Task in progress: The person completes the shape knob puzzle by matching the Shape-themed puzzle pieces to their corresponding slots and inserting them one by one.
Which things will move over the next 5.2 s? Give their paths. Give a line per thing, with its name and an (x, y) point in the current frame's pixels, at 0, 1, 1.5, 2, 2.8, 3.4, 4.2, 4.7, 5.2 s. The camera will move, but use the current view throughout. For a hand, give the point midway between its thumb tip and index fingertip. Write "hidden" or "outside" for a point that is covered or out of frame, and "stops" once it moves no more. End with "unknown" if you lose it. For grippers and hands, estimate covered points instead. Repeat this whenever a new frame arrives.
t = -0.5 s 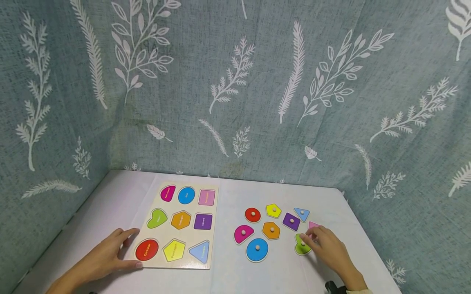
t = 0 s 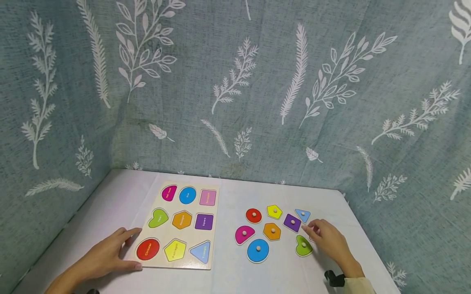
light blue triangle knob piece: (303, 215) (303, 215) (302, 214) (301, 214) (301, 214) (300, 214) (290, 208) (280, 210) (271, 214)
right hand: (298, 227) (299, 217) (298, 217) (296, 217) (296, 214) (295, 212) (285, 207) (274, 210) (264, 214)

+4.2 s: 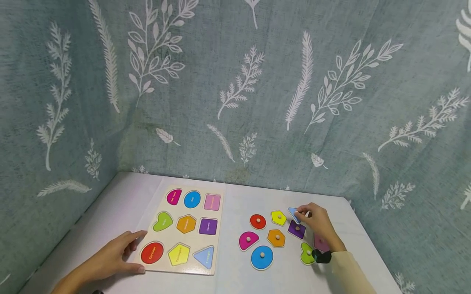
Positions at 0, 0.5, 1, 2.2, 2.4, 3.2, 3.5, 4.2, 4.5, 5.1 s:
light blue triangle knob piece: (295, 214) (285, 215) (275, 219) (253, 229) (249, 230) (231, 236) (222, 239) (206, 252) (204, 256) (203, 258)
right hand: (290, 213) (279, 215) (269, 219) (248, 227) (244, 228) (227, 235) (217, 237) (201, 250) (199, 254) (197, 256)

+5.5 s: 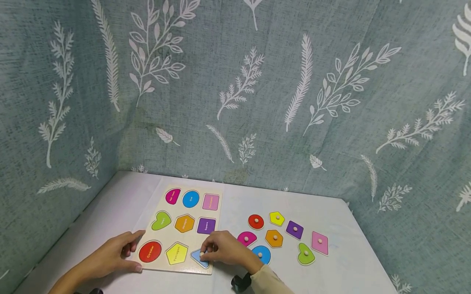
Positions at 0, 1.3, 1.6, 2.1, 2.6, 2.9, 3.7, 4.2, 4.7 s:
right hand: (196, 255) (248, 231) (256, 226) (265, 221) (270, 218) (271, 217) (272, 217) (271, 218) (268, 218)

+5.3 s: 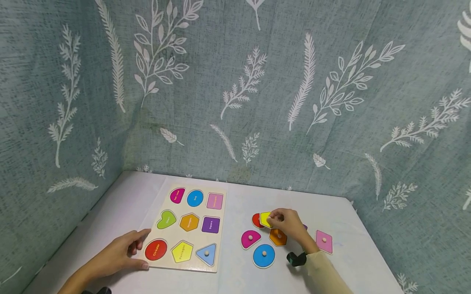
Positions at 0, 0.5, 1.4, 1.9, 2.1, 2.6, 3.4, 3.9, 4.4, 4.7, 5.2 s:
yellow pentagon knob piece: (266, 219) (259, 222) (242, 227) (230, 229) (224, 232) (211, 238) (195, 247) (185, 251) (181, 253) stops
right hand: (263, 219) (255, 221) (238, 226) (225, 228) (220, 230) (207, 238) (191, 247) (181, 250) stops

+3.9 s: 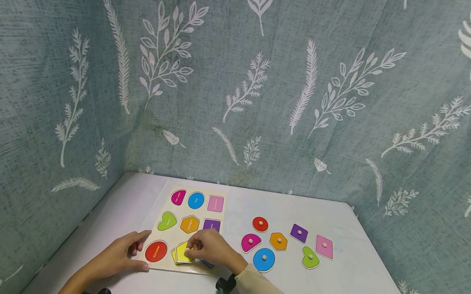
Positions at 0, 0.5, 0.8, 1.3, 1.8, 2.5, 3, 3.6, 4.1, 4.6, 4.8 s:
right hand: (182, 252) (179, 253) (178, 252) (178, 252) (178, 253) (208, 236) (233, 226) (250, 222) (253, 222) stops

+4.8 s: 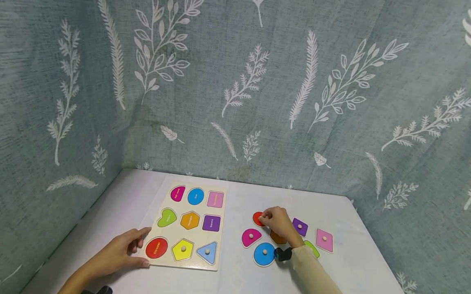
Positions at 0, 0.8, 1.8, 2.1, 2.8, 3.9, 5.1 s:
red round knob piece: (259, 218) (251, 216) (227, 220) (219, 224) (200, 230) (171, 243) (155, 250)
right hand: (254, 219) (246, 216) (222, 220) (215, 224) (196, 231) (169, 243) (154, 249)

